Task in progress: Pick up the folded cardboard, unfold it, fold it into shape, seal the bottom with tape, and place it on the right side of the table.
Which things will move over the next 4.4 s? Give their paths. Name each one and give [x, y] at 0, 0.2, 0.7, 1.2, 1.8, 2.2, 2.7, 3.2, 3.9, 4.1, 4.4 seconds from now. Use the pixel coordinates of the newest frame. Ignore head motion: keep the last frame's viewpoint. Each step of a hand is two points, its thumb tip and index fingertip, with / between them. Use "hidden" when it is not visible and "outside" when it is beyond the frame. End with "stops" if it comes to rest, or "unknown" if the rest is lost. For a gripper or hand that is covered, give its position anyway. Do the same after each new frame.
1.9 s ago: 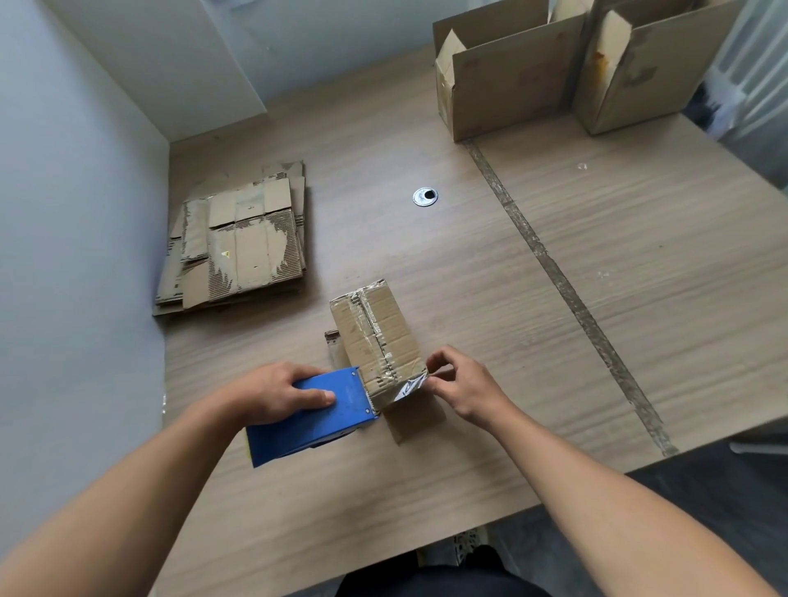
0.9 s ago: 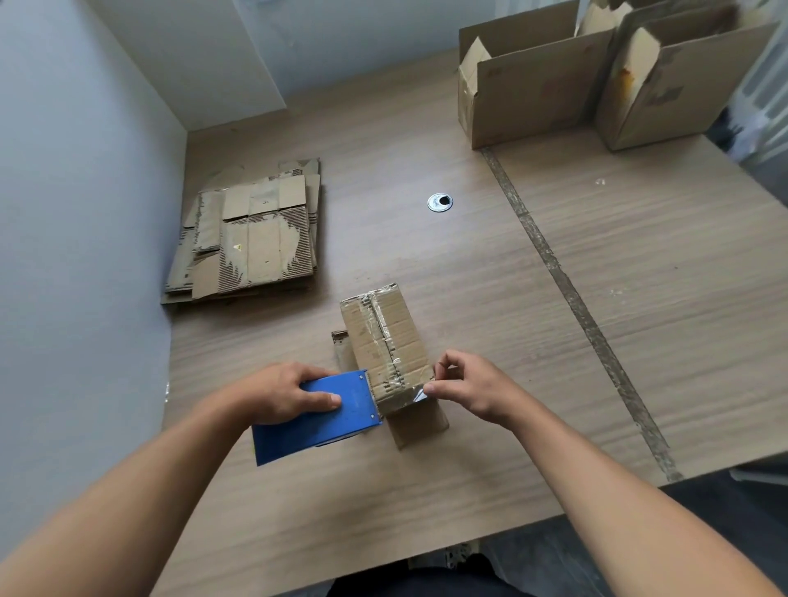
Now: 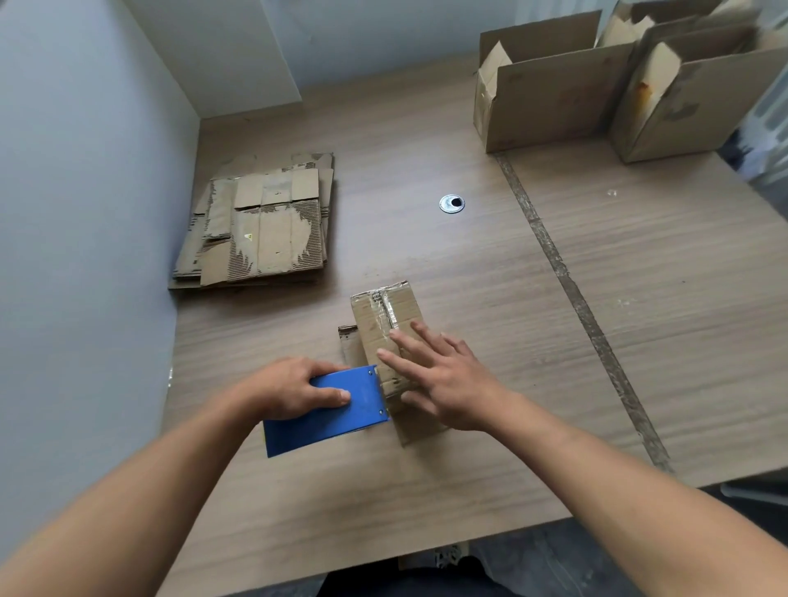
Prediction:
blue tape dispenser: [326, 412] [324, 415] [301, 429] [337, 421] [353, 439] [281, 412] [283, 421] stops
small cardboard box with white label: [390, 348] [391, 348] [389, 351] [391, 351] [389, 349] [388, 351] [390, 344] [390, 344] [398, 342] [405, 356] [408, 379]
left hand: [351, 394]/[359, 375] [346, 398]/[357, 378] [320, 413]/[327, 405] [358, 398]/[353, 392] [360, 401]/[349, 392] [306, 423]/[290, 373] [377, 397]/[370, 364] [390, 400]/[374, 367] [391, 403]/[373, 334] [391, 416]/[368, 339] [391, 405]/[367, 367]
right hand: [405, 395]/[384, 350] [401, 392]/[386, 359] [402, 391]/[385, 352] [396, 391]/[385, 354] [394, 388]/[383, 353] [391, 401]/[385, 356] [389, 397]/[387, 356] [398, 393]/[383, 355] [401, 374]/[427, 322] [401, 374]/[442, 324] [416, 350]/[449, 299]

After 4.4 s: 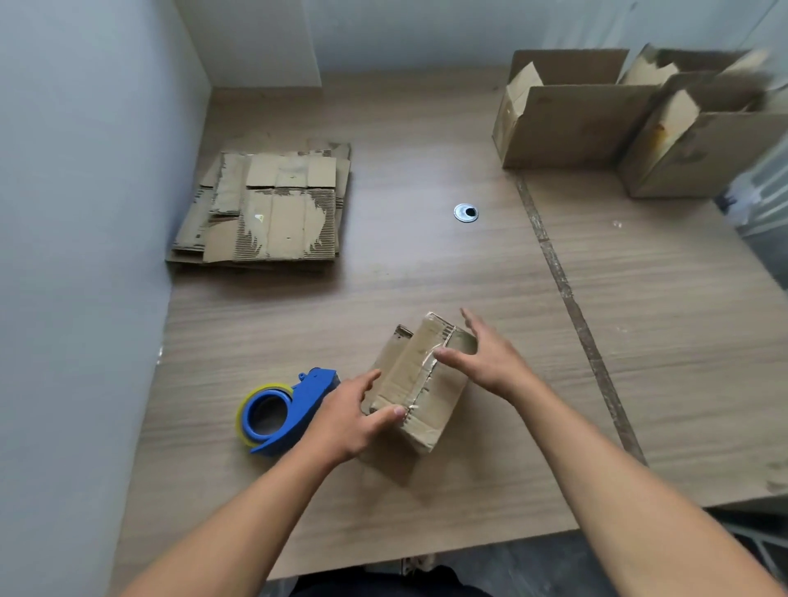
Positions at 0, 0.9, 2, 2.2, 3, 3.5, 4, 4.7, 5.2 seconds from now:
small cardboard box with white label: [419, 383] [427, 386] [428, 388] [429, 386] [434, 390] [445, 340] [446, 360] [446, 389] [446, 384]
left hand: [402, 407]/[376, 366] [396, 375]/[374, 366] [388, 425]/[380, 435] [387, 422]/[374, 431] [380, 373]/[370, 348] [394, 351]/[376, 304] [400, 374]/[371, 327] [406, 400]/[387, 357] [412, 397]/[381, 351]
right hand: [431, 354]/[465, 307] [438, 370]/[481, 361] [440, 373]/[476, 370] [439, 372]/[476, 369] [498, 365]/[481, 364] [496, 353]/[498, 329] [499, 350]/[507, 320] [492, 377]/[508, 330] [492, 333]/[492, 346]

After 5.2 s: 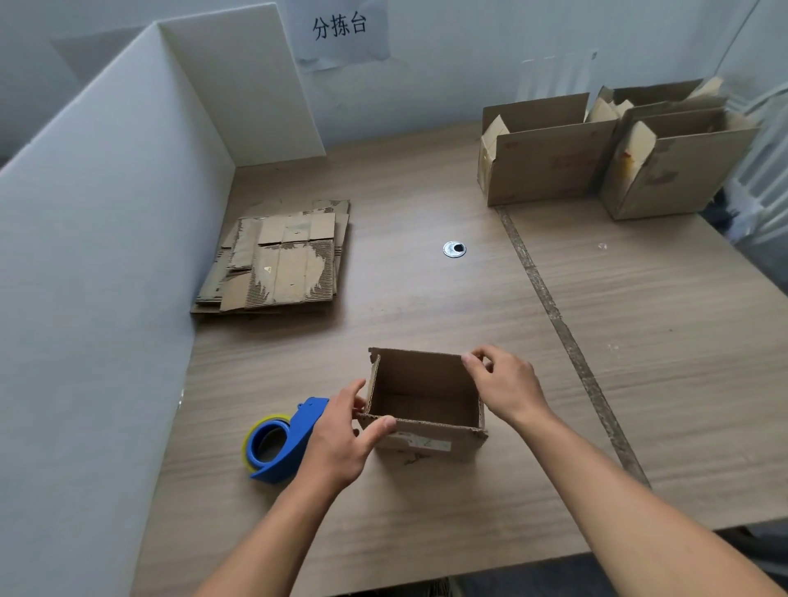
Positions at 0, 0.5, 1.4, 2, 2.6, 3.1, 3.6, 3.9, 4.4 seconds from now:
small cardboard box with white label: [425, 404] [423, 407] [489, 393] outside [681, 250] [583, 197] [559, 190] stops
left hand: [390, 416]/[364, 376] [391, 423]/[370, 387] [431, 413]/[433, 384] [608, 366]/[610, 338] [571, 253]/[559, 241] [535, 216]/[526, 209] [527, 215]/[519, 211] [529, 213]/[521, 205] [543, 226]/[533, 215]
right hand: [465, 353]/[468, 366] [524, 390]/[504, 375] [514, 432]/[577, 390] outside [714, 271]/[760, 233] [605, 207]/[629, 181] [581, 199]/[597, 181] [581, 203]/[600, 193] [605, 241]/[612, 252]

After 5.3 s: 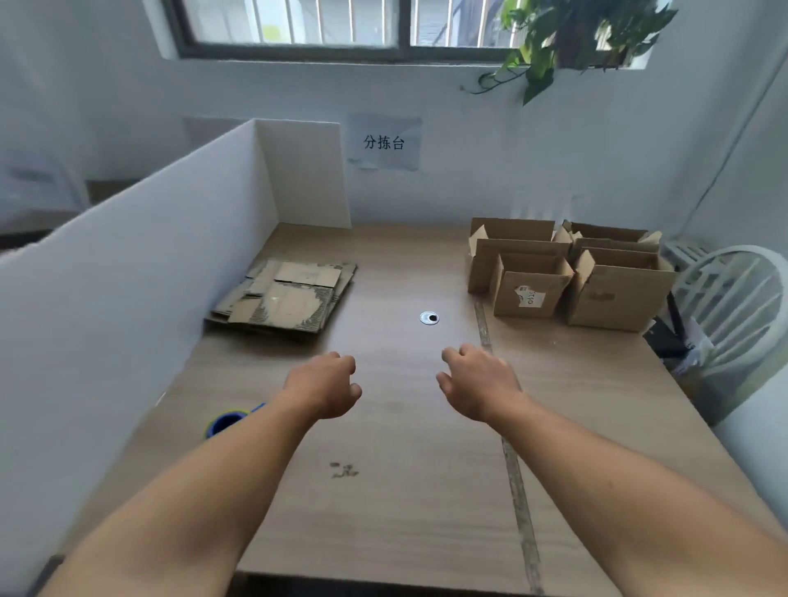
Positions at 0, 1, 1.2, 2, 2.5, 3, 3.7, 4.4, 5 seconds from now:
cardboard box with torn patches and yellow sticker: [298, 294] [298, 294] [298, 294] [300, 279] [332, 335] [343, 427] [357, 407] [396, 422] [373, 423]
left hand: [354, 383]/[350, 370] [229, 323]/[229, 320] [234, 325]/[233, 324] [254, 310]/[253, 307] [265, 321]/[256, 296] [310, 409]/[303, 373] [328, 374]/[318, 356] [337, 384]/[337, 380] [319, 398]/[319, 389]
right hand: [440, 368]/[448, 360] [277, 322]/[289, 317] [279, 327]/[288, 319] [313, 276]/[306, 271] [369, 338]/[362, 314] [376, 396]/[369, 387] [386, 413]/[365, 375] [461, 399]/[462, 361] [415, 399]/[419, 375]

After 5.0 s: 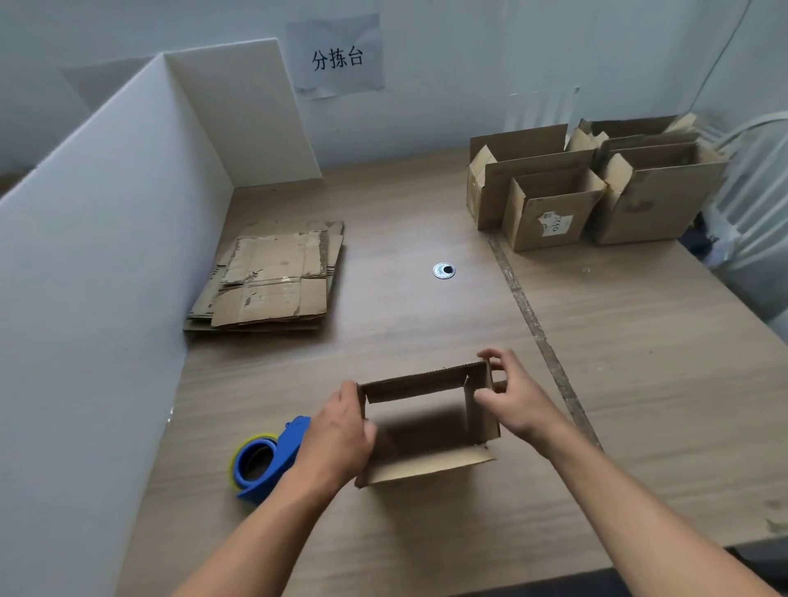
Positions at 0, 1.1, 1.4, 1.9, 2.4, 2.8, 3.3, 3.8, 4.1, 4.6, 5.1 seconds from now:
blue tape dispenser: [267, 459] [267, 459] [267, 459] [267, 459] [267, 459] [267, 459] [267, 459] [265, 459] [262, 458] [341, 436] [362, 435]
cardboard box with torn patches and yellow sticker: [427, 422] [407, 406] [408, 415] [419, 407] [399, 413] [426, 432] [396, 446] [393, 446] [393, 446] [404, 443] [412, 431]
left hand: [361, 414]/[358, 403] [386, 466]/[376, 407] [376, 410]/[335, 351] [380, 405]/[372, 379] [365, 411]/[352, 386] [396, 438]/[383, 412] [367, 451]/[356, 433] [288, 472]/[279, 427] [284, 465]/[274, 416] [340, 476]/[369, 418] [344, 484]/[392, 424]
right hand: [477, 389]/[474, 358] [443, 393]/[461, 341] [463, 364]/[448, 371] [459, 388]/[458, 365] [434, 394]/[431, 375] [462, 414]/[466, 391] [415, 459]/[410, 429] [391, 461]/[381, 430] [388, 463]/[382, 430] [406, 446]/[404, 404] [408, 438]/[404, 415]

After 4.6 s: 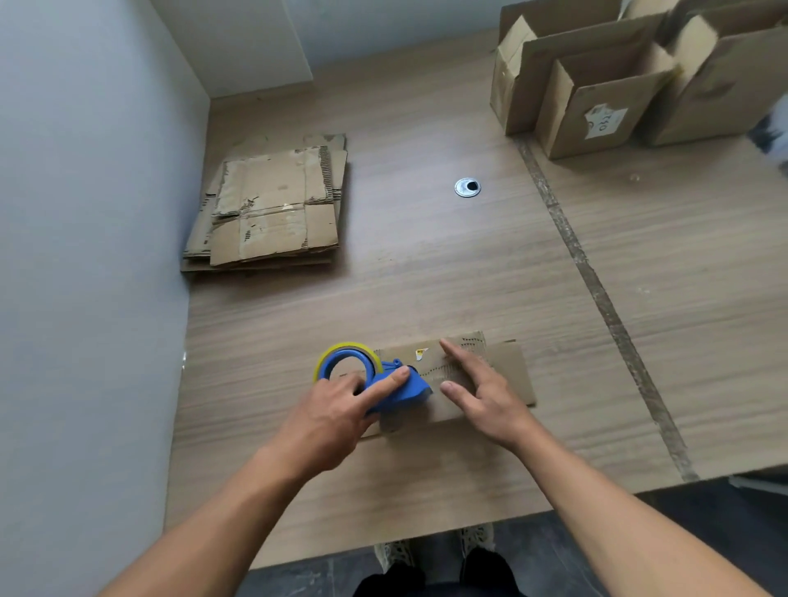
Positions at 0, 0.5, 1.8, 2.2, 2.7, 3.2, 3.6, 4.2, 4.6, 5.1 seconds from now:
blue tape dispenser: [372, 380] [424, 370] [450, 370] [438, 372] [450, 370] [451, 370] [463, 369] [336, 367] [265, 372] [277, 379]
cardboard box with torn patches and yellow sticker: [441, 383] [447, 369] [462, 373] [462, 373] [457, 373] [459, 372] [454, 373] [434, 382] stops
left hand: [374, 419]/[403, 360] [378, 426]/[429, 365] [406, 403]/[426, 350] [394, 427]/[424, 360] [402, 415]/[427, 353] [406, 408]/[427, 352] [412, 398]/[440, 345] [323, 369]/[360, 351] [279, 373]/[321, 359] [305, 378]/[338, 368]
right hand: [442, 386]/[439, 342] [443, 376]/[437, 353] [503, 343]/[507, 352] [503, 353]/[510, 362] [487, 356]/[490, 367] [487, 351]/[491, 362] [476, 362]/[484, 359] [477, 359]/[481, 334] [479, 363]/[483, 338] [477, 365]/[483, 342]

